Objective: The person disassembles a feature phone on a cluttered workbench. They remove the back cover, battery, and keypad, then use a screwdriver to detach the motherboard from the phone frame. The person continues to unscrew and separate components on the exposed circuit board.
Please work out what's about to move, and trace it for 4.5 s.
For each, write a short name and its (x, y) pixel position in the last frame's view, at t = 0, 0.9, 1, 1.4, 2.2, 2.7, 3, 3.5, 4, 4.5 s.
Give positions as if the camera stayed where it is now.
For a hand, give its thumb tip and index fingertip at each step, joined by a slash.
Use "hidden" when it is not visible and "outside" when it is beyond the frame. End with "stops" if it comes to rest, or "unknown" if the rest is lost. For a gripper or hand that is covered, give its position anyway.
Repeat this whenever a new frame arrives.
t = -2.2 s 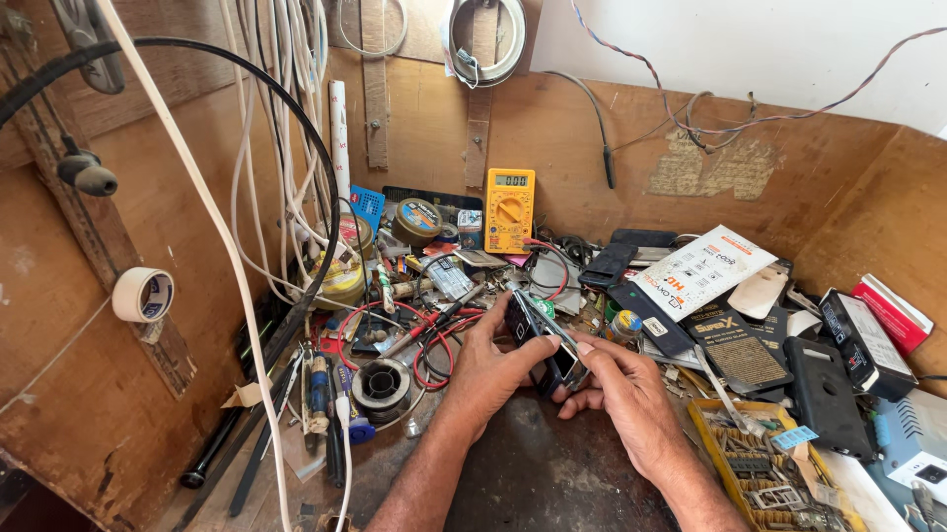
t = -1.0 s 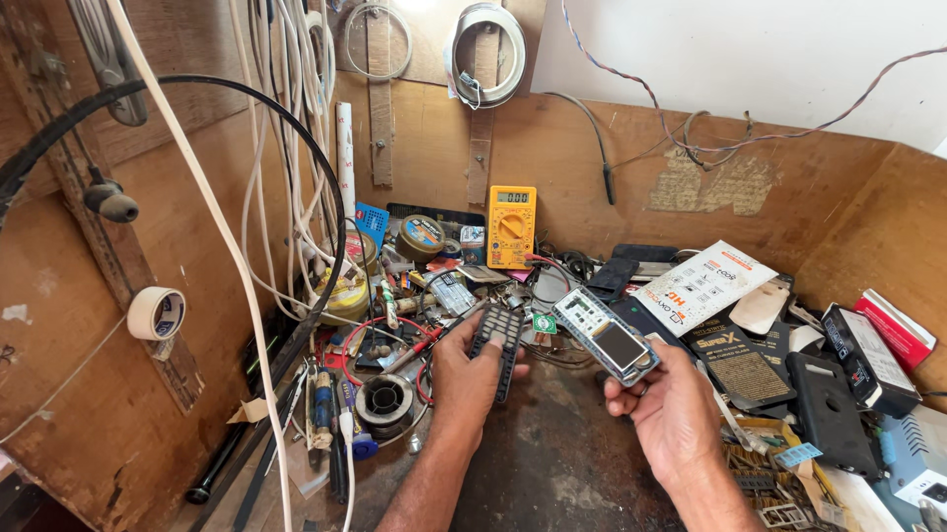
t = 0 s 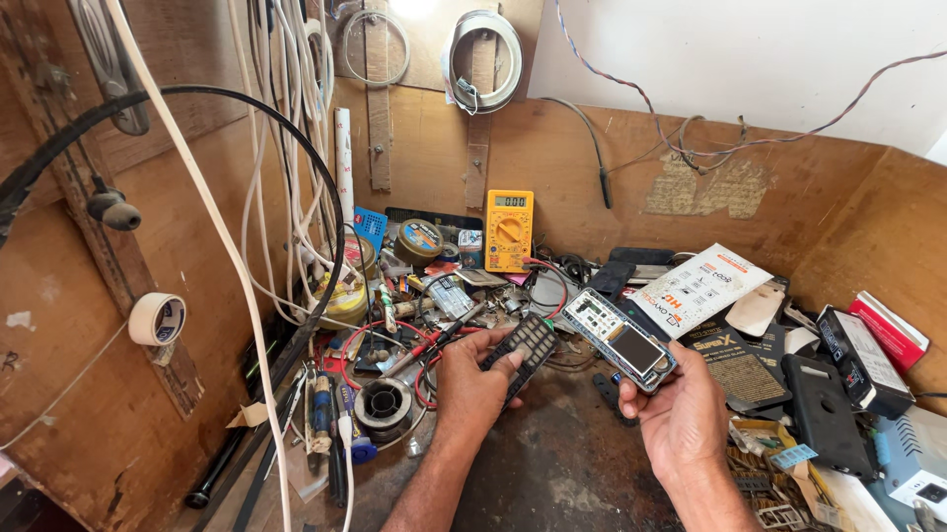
black phone front cover with keypad: (518, 358) (455, 370) stops
phone motherboard with screen: (618, 338) (619, 357) (613, 360) (592, 385) (535, 332) (538, 332) (537, 332) (536, 330) (534, 330) (529, 335)
blue phone frame: (621, 341) (620, 361) (614, 364) (595, 391) (539, 334) (543, 334) (541, 333) (540, 332) (538, 331) (532, 336)
small dark plastic phone part: (610, 395) (610, 395) (610, 395) (610, 395) (610, 395) (611, 398) (604, 403) (629, 383) stops
left hand: (521, 353)/(517, 330) (507, 345)/(485, 302) (553, 359)/(525, 300) (588, 425)/(591, 344) (559, 353)/(515, 311) (561, 351)/(521, 311) (559, 350)/(520, 310) (560, 351)/(518, 311) (558, 347)/(517, 309) (583, 362)/(524, 326)
right hand: (678, 343)/(650, 349) (681, 345)/(652, 355) (674, 344)/(646, 358) (635, 348)/(617, 375) (624, 411)/(644, 412) (629, 420)/(639, 415) (621, 422)/(640, 414) (629, 383)/(639, 386) (645, 382)/(646, 381) (646, 384)/(658, 381)

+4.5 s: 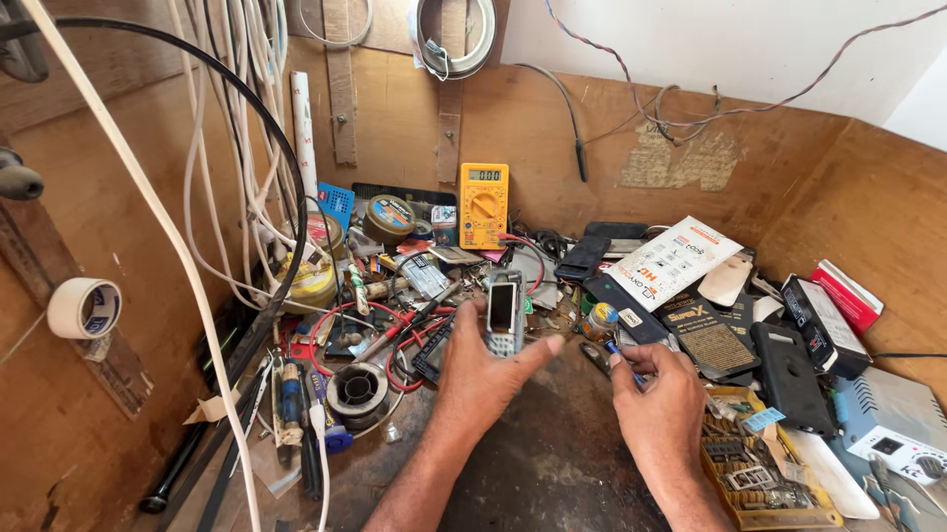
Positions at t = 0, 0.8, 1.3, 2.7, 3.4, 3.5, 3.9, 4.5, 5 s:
phone motherboard with screen: (503, 315) (537, 348) (545, 352) (536, 357) (519, 347) (518, 347) (525, 349) stops
blue phone frame: (506, 316) (540, 349) (548, 353) (539, 359) (522, 349) (521, 348) (528, 350) stops
left hand: (558, 341)/(497, 306) (535, 364)/(532, 343) (540, 373)/(536, 351) (535, 365)/(530, 343) (516, 345)/(515, 330) (517, 345)/(515, 331) (521, 347)/(519, 329) stops
right hand: (618, 360)/(629, 357) (576, 363)/(566, 368) (567, 374)/(565, 386) (563, 373)/(557, 383) (671, 382)/(677, 379) (702, 365)/(705, 361) (653, 353)/(651, 353) (672, 368)/(688, 367) (678, 373)/(699, 368)

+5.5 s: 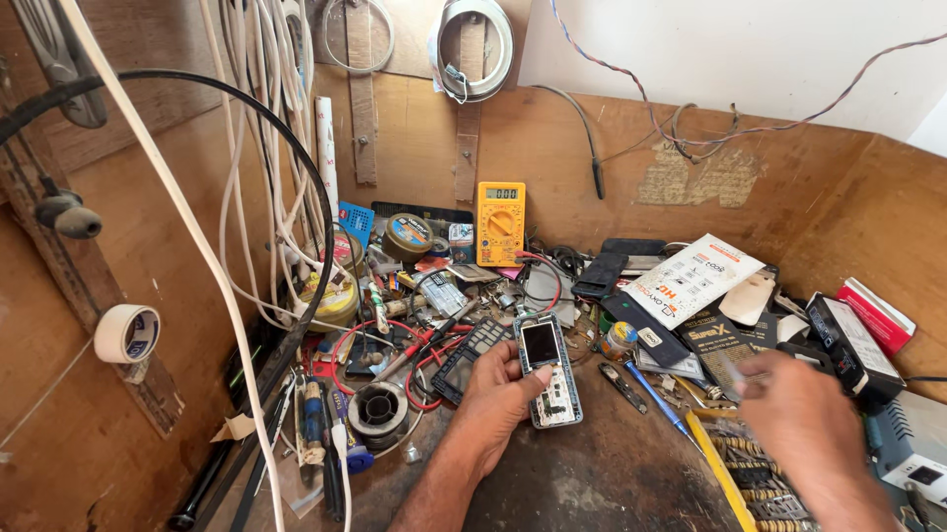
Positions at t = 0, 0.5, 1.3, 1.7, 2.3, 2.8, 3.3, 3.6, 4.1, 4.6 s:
metal tweezers: (735, 381) (647, 352) (629, 363) (632, 366) (635, 371) (652, 379) (630, 381) (634, 381) (635, 388) (630, 398)
left hand: (549, 372)/(542, 345) (541, 374)/(529, 344) (534, 376)/(528, 350) (539, 376)/(534, 351) (543, 372)/(540, 352) (531, 361)/(532, 352) (540, 354)/(537, 352) (542, 363)/(537, 332) (543, 368)/(534, 331) (543, 371)/(533, 331)
right hand: (747, 398)/(748, 376) (632, 351)/(620, 358) (604, 363)/(599, 360) (603, 366)/(596, 369) (614, 367)/(604, 374) (609, 373)/(604, 368) (592, 378)/(588, 375) (597, 377)/(596, 375) (593, 383)/(592, 373) (582, 390)/(586, 379)

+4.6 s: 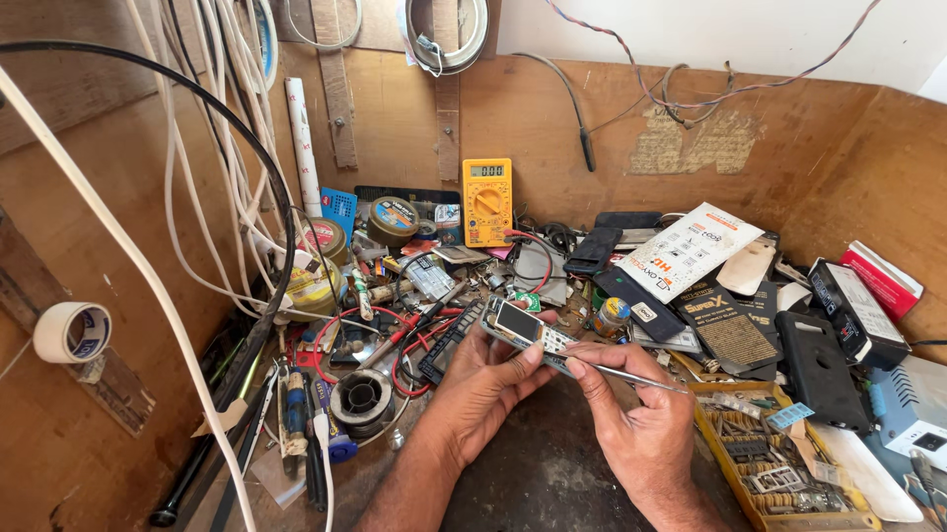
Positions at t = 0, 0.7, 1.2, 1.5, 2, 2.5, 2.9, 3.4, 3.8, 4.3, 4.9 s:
phone motherboard with screen: (536, 335) (532, 333) (531, 334) (534, 336) (538, 337) (541, 340) (541, 343) (535, 356) (531, 358) (535, 358) (510, 349)
metal tweezers: (621, 374) (619, 376) (653, 353) (647, 352) (643, 351) (642, 350) (634, 354) (639, 352) (645, 331) (628, 325) (644, 330)
left hand: (536, 349)/(526, 310) (531, 340)/(524, 311) (515, 328)/(529, 321) (518, 329)/(533, 322) (519, 332)/(535, 325) (520, 329)/(534, 327) (519, 331)/(535, 331) (556, 355)/(535, 321) (564, 363)/(529, 314) (564, 365)/(535, 315) (531, 331)/(525, 318)
right hand: (576, 367)/(579, 356) (587, 361)/(587, 354) (615, 345)/(614, 344) (610, 345)/(607, 345) (623, 343)/(605, 350) (621, 344)/(605, 352) (617, 351)/(598, 365) (615, 347)/(608, 348) (615, 326)/(607, 325) (592, 323)/(589, 322) (627, 318)/(601, 329)

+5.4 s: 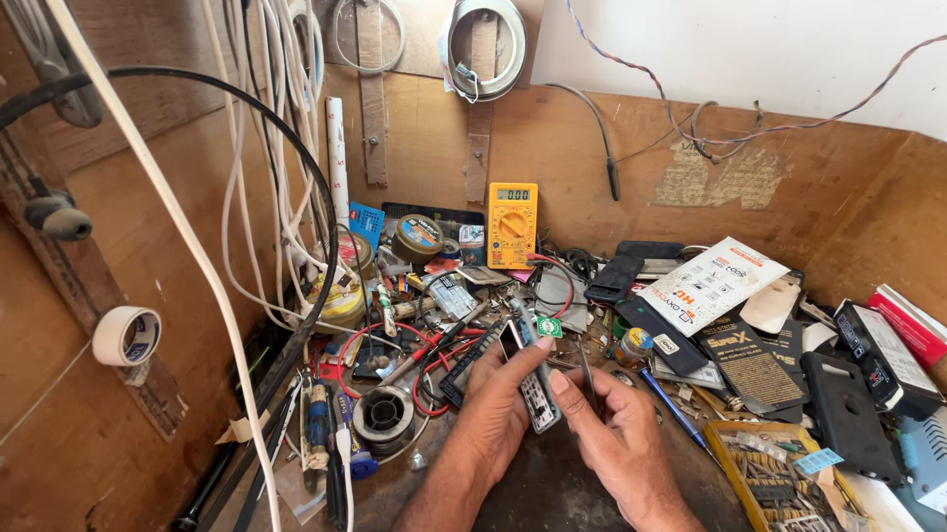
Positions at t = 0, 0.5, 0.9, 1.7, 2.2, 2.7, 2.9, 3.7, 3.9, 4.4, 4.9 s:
phone motherboard with screen: (527, 374) (542, 368) (541, 366) (524, 347) (525, 347) (511, 342) (512, 345) (532, 357) (536, 354) stops
blue phone frame: (536, 371) (553, 361) (556, 358) (565, 355) (561, 357) (577, 351) (580, 345) stops
metal tweezers: (587, 375) (609, 374) (613, 371) (620, 370) (611, 369) (626, 370) (625, 362) (610, 353) (614, 353) (615, 360) (616, 363)
left hand: (539, 341)/(541, 333) (558, 353)/(549, 334) (553, 354)/(547, 337) (539, 351)/(541, 327) (540, 347)/(531, 315) (513, 334)/(518, 319) (503, 333)/(523, 325) (521, 340)/(544, 326) (523, 340)/(544, 324) (528, 343)/(548, 322) (529, 347)/(547, 332)
right hand: (560, 384)/(553, 399) (567, 384)/(566, 392) (573, 380)/(572, 388) (583, 370)/(581, 381) (579, 374)/(582, 389) (595, 368)/(596, 387) (598, 360)/(601, 376) (589, 352)/(595, 358) (591, 354)/(597, 358) (594, 366)/(597, 374) (594, 367)/(598, 375)

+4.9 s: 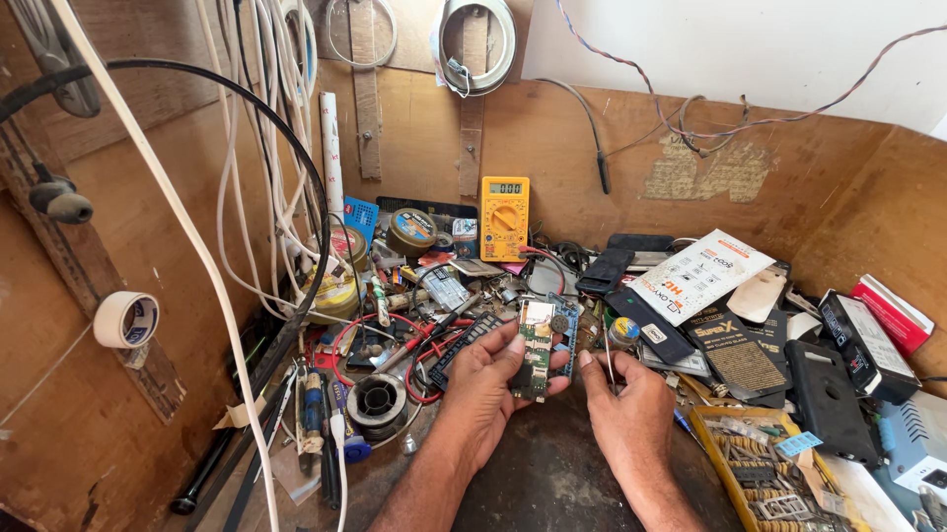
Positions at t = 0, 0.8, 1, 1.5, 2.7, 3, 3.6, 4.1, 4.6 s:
phone motherboard with screen: (534, 349) (528, 345) (530, 346) (531, 346) (555, 370) (555, 372) (556, 376) (547, 367) (569, 397)
metal tweezers: (608, 353) (587, 359) (584, 360) (596, 356) (632, 348) (635, 351) (641, 351) (659, 357) (675, 380)
left hand: (522, 338)/(539, 324) (528, 351)/(525, 320) (530, 350)/(530, 321) (532, 353)/(532, 321) (551, 377)/(561, 345) (552, 379)/(565, 349) (554, 382)/(568, 353) (545, 371)/(550, 347) (552, 399)/(562, 377)
right hand: (586, 358)/(590, 366) (553, 369)/(554, 383) (549, 371)/(550, 383) (566, 360)/(561, 376) (598, 344)/(596, 352) (600, 344)/(600, 352) (607, 344)/(605, 353) (631, 340)/(624, 353) (642, 360)/(641, 366)

